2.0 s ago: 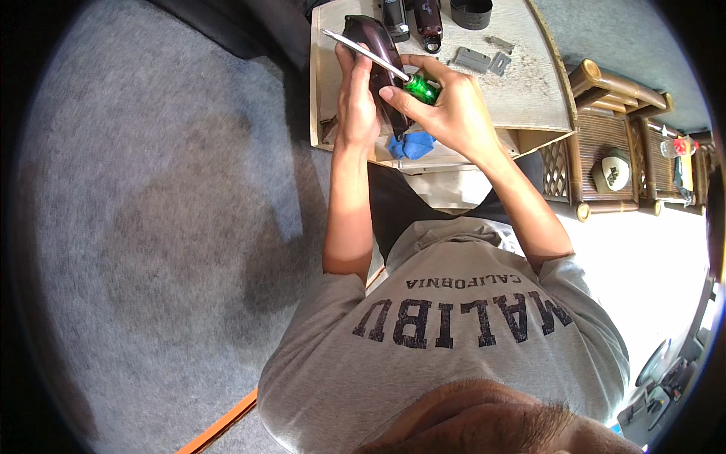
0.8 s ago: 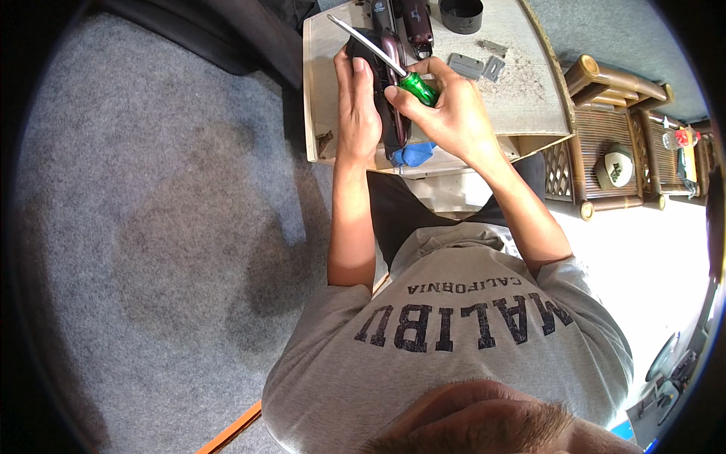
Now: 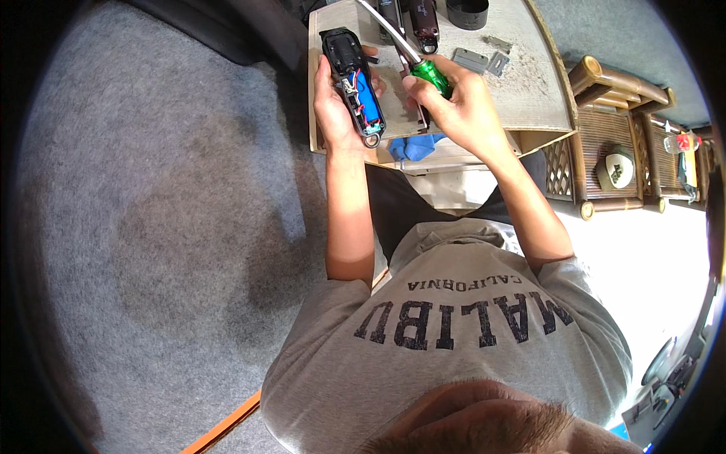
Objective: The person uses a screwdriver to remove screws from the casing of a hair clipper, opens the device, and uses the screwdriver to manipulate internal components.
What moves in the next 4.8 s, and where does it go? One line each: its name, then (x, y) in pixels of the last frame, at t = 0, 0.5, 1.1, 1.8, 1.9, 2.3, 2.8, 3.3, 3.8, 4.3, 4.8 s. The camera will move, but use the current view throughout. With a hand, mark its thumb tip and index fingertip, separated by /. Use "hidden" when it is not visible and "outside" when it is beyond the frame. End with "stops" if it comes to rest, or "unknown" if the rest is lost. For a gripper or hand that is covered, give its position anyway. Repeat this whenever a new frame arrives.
green-handled screwdriver: (423, 68) (437, 64) (540, 36) (551, 30) (517, 45) (455, 77) (458, 79) (455, 81) (458, 79) stops
maroon clipper casing cover: (413, 82) (416, 68) (530, 28) (520, 39) (527, 32) stops
left hand: (313, 60)/(356, 46) (322, 54)/(365, 38) (350, 53)/(362, 58) (337, 52)/(369, 56) (328, 51)/(369, 52) (328, 51)/(352, 47) (328, 57)/(350, 49) (332, 57)/(349, 46) (335, 58)/(351, 46) stops
right hand: (408, 83)/(411, 79) (418, 76)/(421, 81) (522, 40)/(547, 41) (529, 33)/(542, 29) (512, 55)/(521, 39) (460, 92)/(456, 73) (461, 93)/(459, 76) (461, 98)/(457, 80) (462, 95)/(459, 77) (462, 96)/(458, 77) (466, 92)/(457, 69)

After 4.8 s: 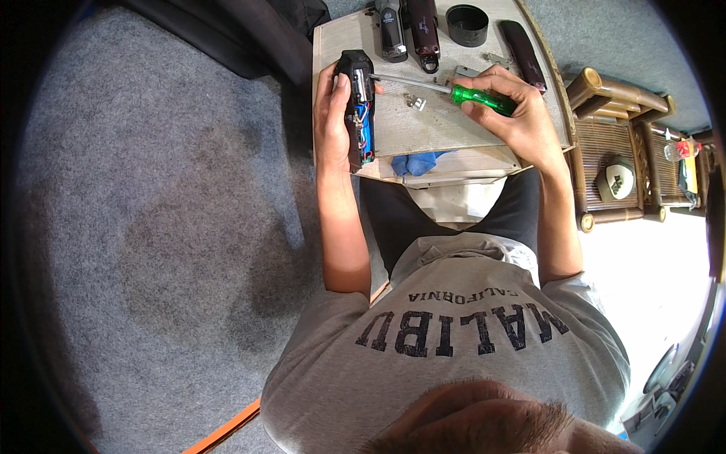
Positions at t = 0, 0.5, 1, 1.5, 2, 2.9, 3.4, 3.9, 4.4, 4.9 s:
green-handled screwdriver: (458, 93) (460, 93) (460, 94) (460, 94) (465, 78) (455, 81) (453, 89) stops
right hand: (465, 109)/(457, 86) (468, 110)/(458, 86) (469, 110)/(458, 88) (468, 109)/(458, 85) (499, 75)/(486, 68) (476, 90)/(487, 73) (474, 102)/(479, 80) (472, 100)/(473, 82) (472, 102)/(477, 66) (475, 87)/(481, 67)

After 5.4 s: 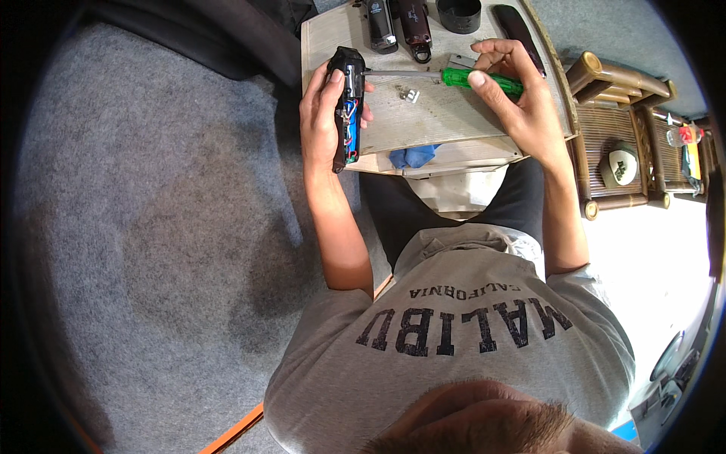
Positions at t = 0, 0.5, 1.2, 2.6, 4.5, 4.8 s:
green-handled screwdriver: (448, 76) (445, 72) (447, 80) (449, 88) (454, 95) (453, 93)
right hand: (467, 82)/(474, 50) (468, 88)/(473, 50) (461, 92)/(461, 53) (460, 102)/(454, 60) (461, 90)/(455, 65) (464, 98)/(458, 58)

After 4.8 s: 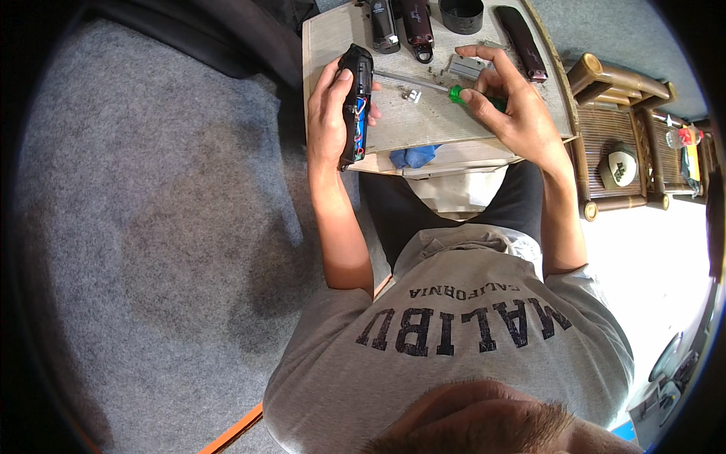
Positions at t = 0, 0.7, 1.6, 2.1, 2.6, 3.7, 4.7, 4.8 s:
green-handled screwdriver: (455, 93) (455, 91) (439, 70) (413, 72) (407, 74) (421, 62) (443, 91) (443, 91)
left hand: (346, 70)/(360, 57) (348, 67)/(363, 58) (347, 70)/(370, 59) (355, 77)/(378, 64) (357, 76)/(379, 64) (353, 73)/(375, 61) (332, 69)/(352, 53) (332, 70)/(352, 53)
right hand: (466, 98)/(461, 58) (461, 97)/(458, 60) (411, 82)/(432, 80) (395, 88)/(406, 83) (399, 91)/(410, 80) (419, 76)/(429, 62) (448, 111)/(436, 88) (450, 109)/(437, 86)

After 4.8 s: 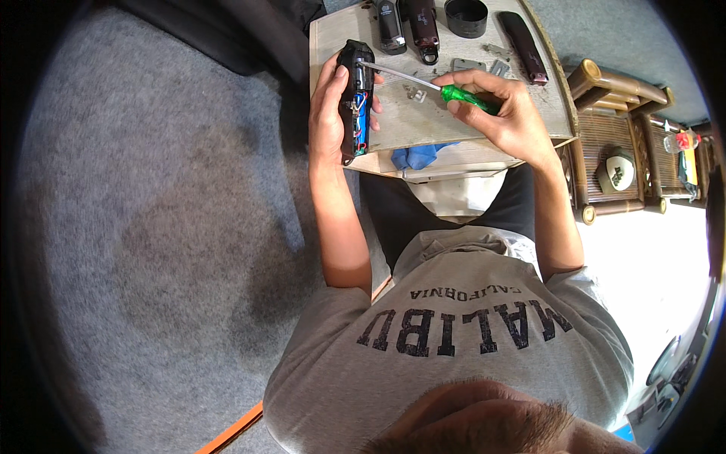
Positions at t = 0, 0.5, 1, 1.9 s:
green-handled screwdriver: (447, 92) (448, 93) (456, 91) (469, 89)
left hand: (340, 68)/(359, 53) (341, 68)/(358, 51) (352, 66)/(365, 48) (371, 68)/(377, 50)
right hand: (454, 110)/(441, 87) (457, 110)/(442, 90) (464, 105)/(445, 82) (460, 100)/(448, 60)

